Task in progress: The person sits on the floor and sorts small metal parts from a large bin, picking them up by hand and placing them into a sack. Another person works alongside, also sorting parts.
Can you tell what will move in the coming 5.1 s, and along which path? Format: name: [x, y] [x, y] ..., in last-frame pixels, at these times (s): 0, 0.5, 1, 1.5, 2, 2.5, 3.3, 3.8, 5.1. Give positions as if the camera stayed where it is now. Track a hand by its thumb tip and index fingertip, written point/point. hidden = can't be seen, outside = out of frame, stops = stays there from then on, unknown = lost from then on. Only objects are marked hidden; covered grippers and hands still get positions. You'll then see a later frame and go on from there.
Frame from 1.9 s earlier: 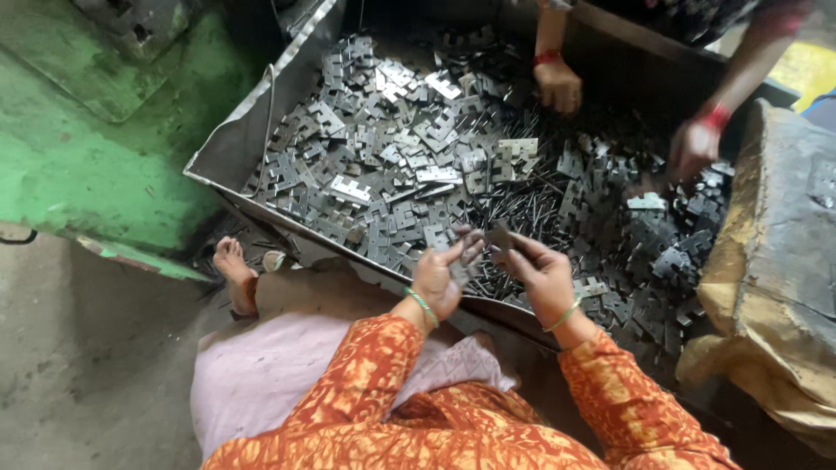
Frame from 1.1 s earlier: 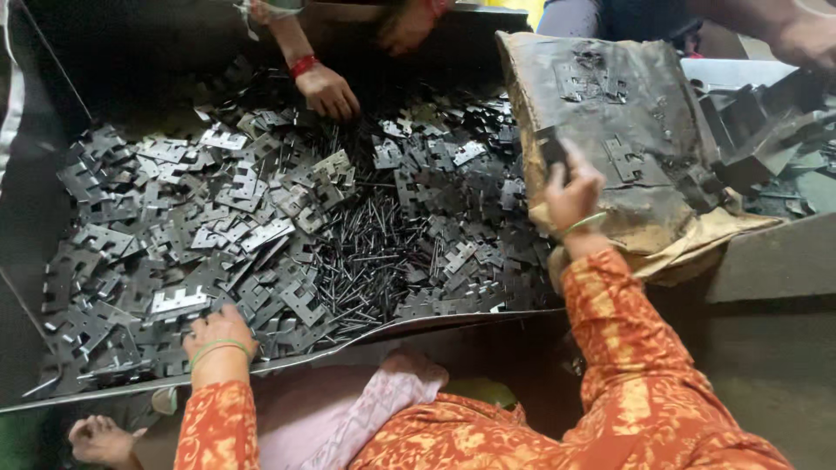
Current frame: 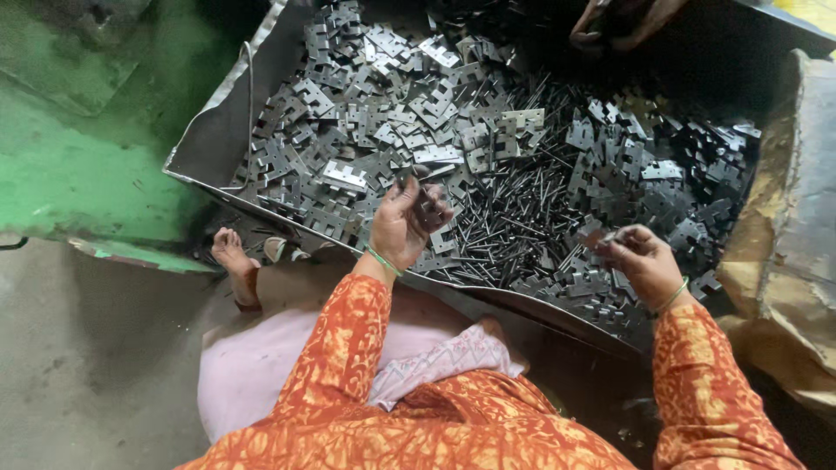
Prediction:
silver metal hinge leaf: [428, 209] [403, 201] [380, 195] [447, 241] [520, 234] outside outside hidden hidden
dark metal hinge leaf: [596, 240] [574, 188] [544, 205] [515, 223] [523, 235] outside outside hidden hidden
silver metal hinge leaf: hidden hidden hidden hidden hidden hidden [448, 242] hidden [413, 229]
dark metal hinge leaf: hidden hidden hidden hidden hidden hidden hidden [592, 224] [566, 227]
left hand: [417, 195]/[429, 186] [428, 220]/[445, 194] [406, 189]/[393, 180] [415, 196]/[444, 209] [468, 229]/[452, 210] [418, 250]/[420, 205] [440, 236]/[447, 210] [411, 238]/[415, 225] [403, 195]/[422, 199]
right hand: [609, 242]/[610, 235] [566, 195]/[563, 173] [537, 227]/[518, 212] [510, 238]/[509, 211] [524, 241]/[518, 216] outside [594, 272]/[622, 265] [594, 227]/[590, 217] [568, 231]/[566, 223]

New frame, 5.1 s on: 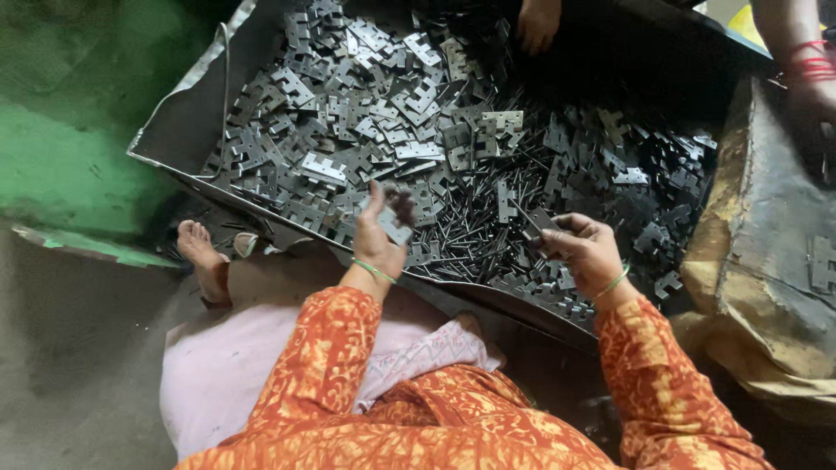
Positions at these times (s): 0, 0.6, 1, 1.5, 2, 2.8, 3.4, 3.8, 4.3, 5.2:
silver metal hinge leaf: [393, 225] [436, 237] [493, 221] outside [805, 234] [805, 234] hidden hidden hidden hidden
dark metal hinge leaf: [542, 226] [491, 212] [499, 221] outside [825, 264] hidden hidden hidden hidden hidden
notched metal hinge: hidden hidden hidden hidden hidden [408, 216] [547, 252] [537, 219] [472, 241] [494, 249]
left hand: [383, 190]/[402, 195] [443, 218]/[453, 213] [463, 235]/[451, 213] [359, 253]/[360, 228] [402, 235]/[399, 227] [391, 189]/[424, 195] [473, 252]/[475, 249] [467, 219]/[465, 208] [452, 203]/[474, 208] [382, 247]/[388, 243]
right hand: [544, 230]/[542, 223] [497, 227]/[494, 210] [514, 230]/[507, 209] outside [631, 222]/[636, 201] [503, 216]/[494, 171] [535, 260]/[539, 243] [538, 217]/[536, 207] [489, 256]/[483, 227] [510, 258]/[510, 233]

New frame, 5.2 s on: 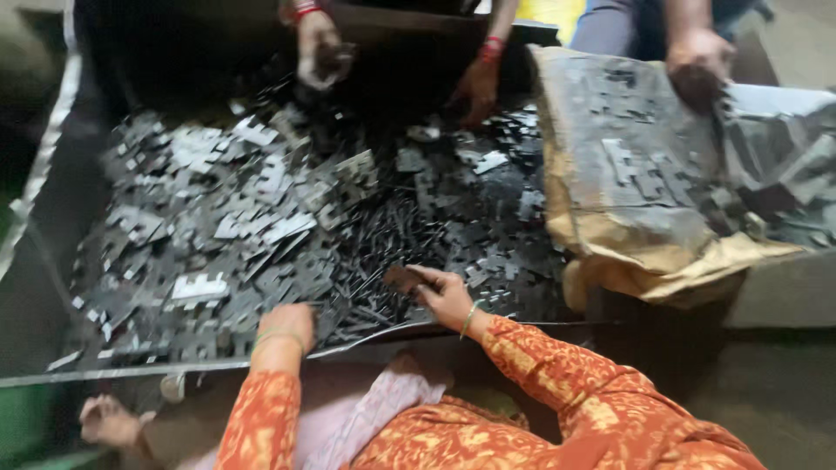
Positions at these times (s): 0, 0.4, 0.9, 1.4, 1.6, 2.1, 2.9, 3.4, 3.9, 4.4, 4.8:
notched metal hinge: [404, 279] [621, 132] [622, 158] [622, 158] [622, 158] hidden hidden hidden hidden hidden hidden
dark metal hinge leaf: hidden hidden hidden hidden [465, 227] [443, 232] [406, 239] [349, 286] [395, 255] [610, 145] [619, 154]
silver metal hinge leaf: hidden hidden hidden hidden hidden hidden [320, 279] [342, 283] [390, 258] [607, 145] [614, 154]
left hand: [305, 324]/[311, 316] [321, 311]/[324, 300] [308, 334]/[320, 319] [307, 319]/[305, 309] [310, 314]/[300, 298] [322, 321]/[310, 302] [341, 279]/[336, 284] [305, 278]/[342, 266] [361, 281]/[337, 265] [263, 298]/[259, 285] [284, 320]/[269, 299]
right hand: [422, 279]/[412, 258] [621, 140]/[626, 107] [545, 171]/[540, 160] [491, 256]/[501, 236] [467, 234]/[467, 220] [392, 275]/[357, 273] [406, 242]/[400, 234] [353, 297]/[345, 281] [409, 261]/[397, 246] [595, 160]/[601, 140] [609, 179]/[611, 159]

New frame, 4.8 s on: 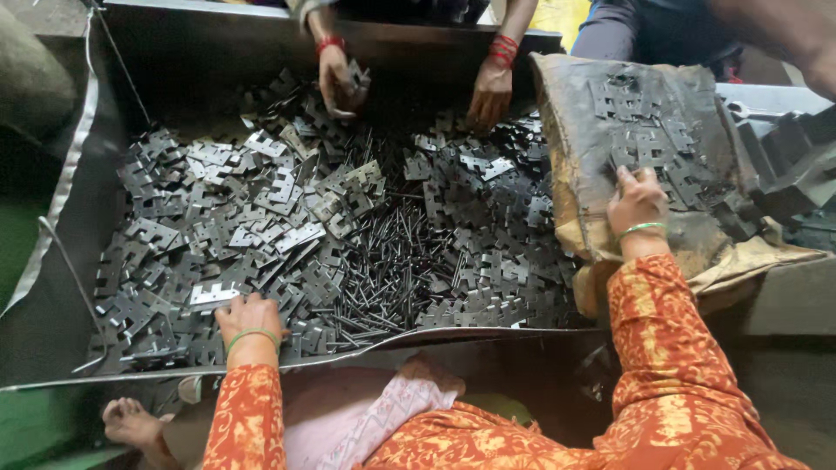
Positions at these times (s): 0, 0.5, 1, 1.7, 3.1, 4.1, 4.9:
stack of metal hinge leaves: hidden [332, 314] [363, 289] hidden [325, 310] [287, 327] [290, 302]
dark metal hinge leaf: hidden hidden hidden hidden [392, 252] [353, 277] hidden
left hand: [295, 327]/[280, 306] [316, 289]/[316, 292] [370, 291]/[357, 289] [369, 295]/[362, 297] [322, 286]/[324, 275] [262, 302]/[294, 296] [302, 286]/[308, 285]
right hand: [618, 183]/[620, 163] [467, 265]/[479, 247] [464, 252]/[468, 239] [441, 293]/[433, 275] [399, 265]/[387, 231] [338, 288]/[336, 277] [490, 277]/[487, 248]

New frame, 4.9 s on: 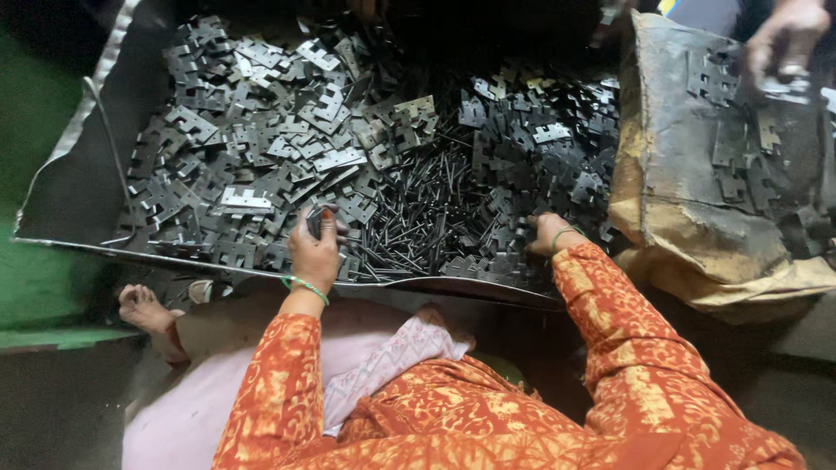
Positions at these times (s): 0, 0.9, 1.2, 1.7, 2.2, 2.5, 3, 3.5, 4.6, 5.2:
stack of metal hinge leaves: [317, 225] [339, 217] [317, 214] [329, 232] [308, 250] [310, 240] [385, 247] [342, 220] [333, 214] [334, 238]
left hand: [332, 211]/[337, 212] [349, 204]/[351, 208] [329, 197]/[344, 206] [287, 200]/[314, 206] [262, 207]/[291, 206] [301, 206]/[324, 207] [369, 216]/[388, 212] [358, 205]/[351, 218] [342, 196]/[347, 211] [311, 202]/[331, 208]
right hand: [518, 245]/[521, 216] [431, 228]/[405, 219] [414, 228]/[407, 224] [340, 240]/[326, 221] [355, 256]/[354, 252] [404, 228]/[393, 221] [474, 176]/[481, 158] [486, 211]/[483, 185] [407, 226]/[400, 215] [354, 237]/[334, 220]

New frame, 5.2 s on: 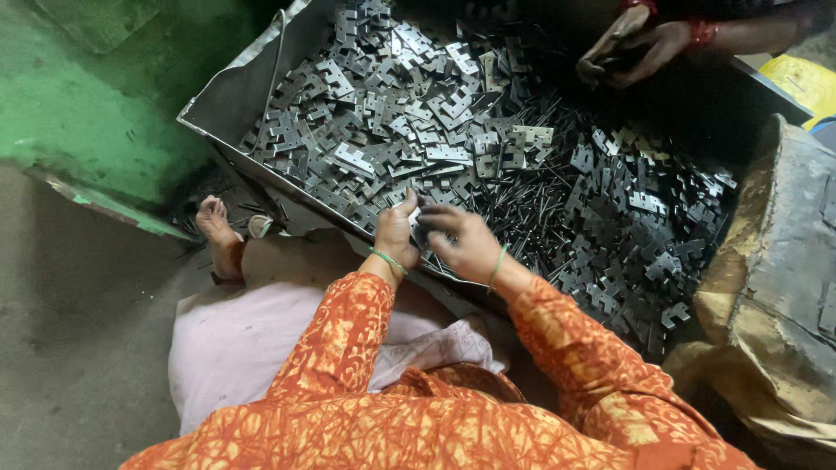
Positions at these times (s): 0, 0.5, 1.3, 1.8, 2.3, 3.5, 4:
stack of metal hinge leaves: [415, 222] [411, 216] [408, 219] [409, 217] [416, 201] [411, 215] [412, 213]
dark metal hinge leaf: hidden hidden hidden hidden [579, 223] [493, 217] [471, 187]
left hand: [407, 183]/[421, 194] [419, 186]/[423, 195] [425, 199]/[424, 202] [425, 198]/[425, 201] [436, 200]/[432, 200] [404, 177]/[420, 200] [426, 195]/[424, 193]
right hand: [436, 228]/[425, 206] [477, 219]/[463, 204] [551, 275]/[565, 256] [555, 277]/[562, 250] [596, 231]/[606, 205] [485, 233]/[484, 217] [465, 190]/[461, 178]

